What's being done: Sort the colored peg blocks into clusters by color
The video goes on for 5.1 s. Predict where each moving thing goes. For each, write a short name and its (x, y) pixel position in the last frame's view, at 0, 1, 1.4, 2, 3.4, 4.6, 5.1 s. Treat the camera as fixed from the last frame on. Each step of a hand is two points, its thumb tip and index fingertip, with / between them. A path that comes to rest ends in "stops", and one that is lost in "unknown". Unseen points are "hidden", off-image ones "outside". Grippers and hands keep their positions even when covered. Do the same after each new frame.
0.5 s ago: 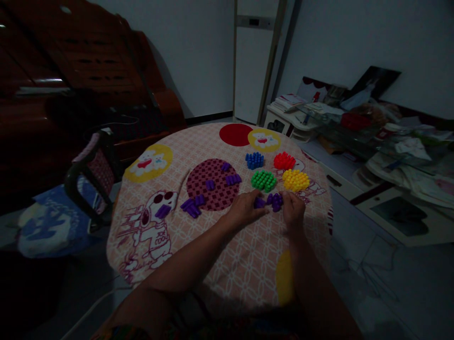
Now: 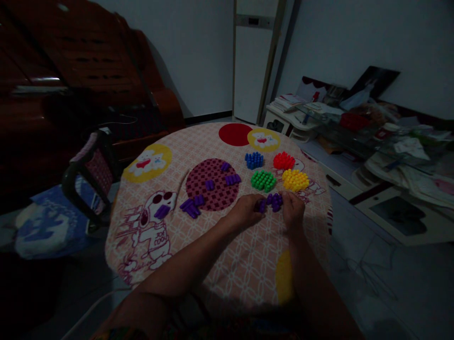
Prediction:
purple peg block: (233, 179) (233, 179) (233, 179) (234, 179) (252, 189) (266, 200) (266, 200)
left hand: (262, 217)/(267, 206) (274, 218)/(269, 194) (266, 211)/(265, 189) (233, 188)/(230, 182) (260, 189)/(258, 184) (260, 210)/(266, 206) (260, 209)/(265, 201)

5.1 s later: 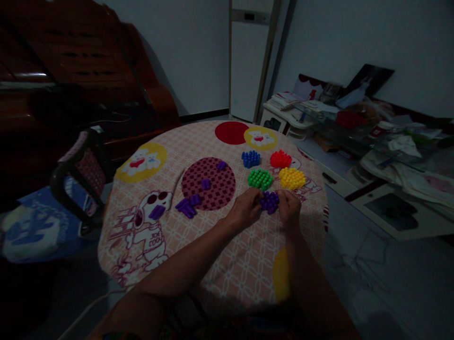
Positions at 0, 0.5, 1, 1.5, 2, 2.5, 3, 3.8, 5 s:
purple peg block: (221, 165) (221, 165) (224, 166) (250, 191) (258, 198) (260, 197) hidden hidden hidden
purple peg block: (206, 184) (206, 184) (206, 184) (206, 184) (206, 184) (206, 184) (206, 183) (262, 204) hidden
left hand: (257, 208)/(262, 200) (226, 174)/(227, 165) (223, 169)/(225, 165) (248, 197)/(251, 193) (256, 206)/(260, 199) (258, 205)/(262, 195) (208, 187)/(212, 181) (261, 210)/(263, 209) (195, 203)/(197, 195)

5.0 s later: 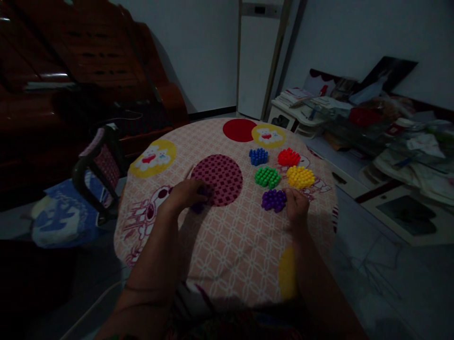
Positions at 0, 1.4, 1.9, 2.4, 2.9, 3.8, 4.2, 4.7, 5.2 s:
purple peg block: (204, 191) (275, 206) hidden hidden hidden hidden hidden hidden hidden
purple peg block: (191, 199) (191, 199) (192, 197) (232, 188) (263, 196) (263, 199) (263, 199) hidden hidden
purple peg block: (198, 207) (198, 207) (198, 207) (198, 207) (198, 207) (200, 202) (221, 196) (266, 204) (288, 205)
left hand: (203, 198)/(205, 191) (277, 213)/(274, 205) (194, 197)/(189, 195) (222, 189)/(224, 185) (260, 195)/(261, 195) (202, 207)/(202, 198) (225, 201)/(224, 194) (270, 208)/(270, 196) (212, 179)/(209, 172)
right hand: (288, 190)/(283, 197) (288, 190)/(284, 199) (288, 190)/(283, 198) (288, 190)/(283, 197) (288, 190)/(284, 199) (289, 190)/(283, 196) (292, 190)/(285, 193) (264, 215)/(263, 201) (286, 209)/(289, 202)

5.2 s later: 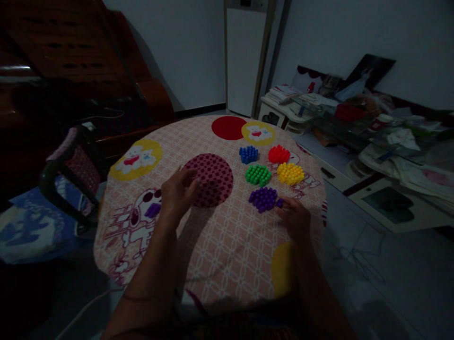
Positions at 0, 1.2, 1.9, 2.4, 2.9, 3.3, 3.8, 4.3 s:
purple peg block: (152, 211) (223, 202) (240, 207) (244, 205) (248, 203) (251, 202) (253, 200) hidden
left hand: (200, 180)/(197, 173) (228, 195)/(231, 194) (247, 214)/(247, 204) unknown
right hand: (277, 207)/(280, 199) (285, 203)/(286, 199) (287, 203)/(287, 199) (289, 203)/(287, 200) (288, 203)/(286, 200) (288, 203)/(285, 200) (288, 203)/(285, 200) (309, 167)/(313, 164)

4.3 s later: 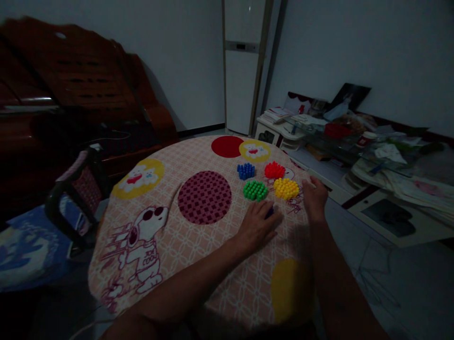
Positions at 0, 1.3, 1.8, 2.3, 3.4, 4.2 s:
cluster of purple peg blocks: (268, 212) (194, 211) hidden hidden hidden hidden
cluster of green peg blocks: (255, 191) (255, 191) (212, 179) hidden hidden hidden
cluster of yellow peg blocks: (286, 189) (211, 199) (202, 199) (175, 195) stops
cluster of blue peg blocks: (246, 171) (246, 171) (225, 182) (216, 182) hidden hidden
cluster of red peg blocks: (275, 170) (272, 170) (235, 177) (205, 188) stops
yellow peg block: hidden (263, 214) (263, 214) (263, 214) (228, 225) hidden
blue peg block: hidden hidden (239, 162) (239, 162) (239, 163) (221, 182)
left hand: (275, 231)/(280, 214) (253, 211)/(252, 198) (202, 192)/(205, 177) (199, 176)/(199, 164) (224, 219)/(230, 206) (238, 217)/(242, 216)
right hand: (303, 181)/(307, 178) (278, 162)/(282, 159) (228, 177)/(227, 176) (234, 182)/(230, 172) (238, 160)/(240, 157) (214, 189)/(208, 184)

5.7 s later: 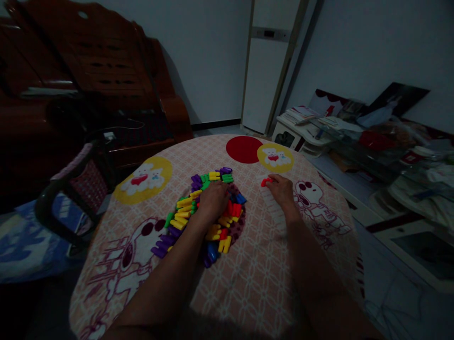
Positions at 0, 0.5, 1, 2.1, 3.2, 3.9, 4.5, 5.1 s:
red peg block: hidden (229, 193) (238, 190) (270, 188) (271, 189) (271, 189) (271, 189) hidden
red peg block: hidden hidden hidden hidden (238, 196) (275, 184) (273, 183) hidden
left hand: (230, 194)/(230, 191) (227, 197)/(230, 190) (237, 189)/(236, 184) (234, 202)/(236, 198) (237, 191)/(236, 190) (230, 185)/(231, 184) (221, 199)/(223, 196) (204, 211)/(216, 197)
right hand: (268, 182)/(265, 178) (276, 176)/(272, 174) (241, 192)/(238, 189) (273, 189)/(273, 190) (237, 195)/(237, 195) (278, 183)/(277, 184) (279, 176)/(275, 180) (261, 177)/(258, 181)

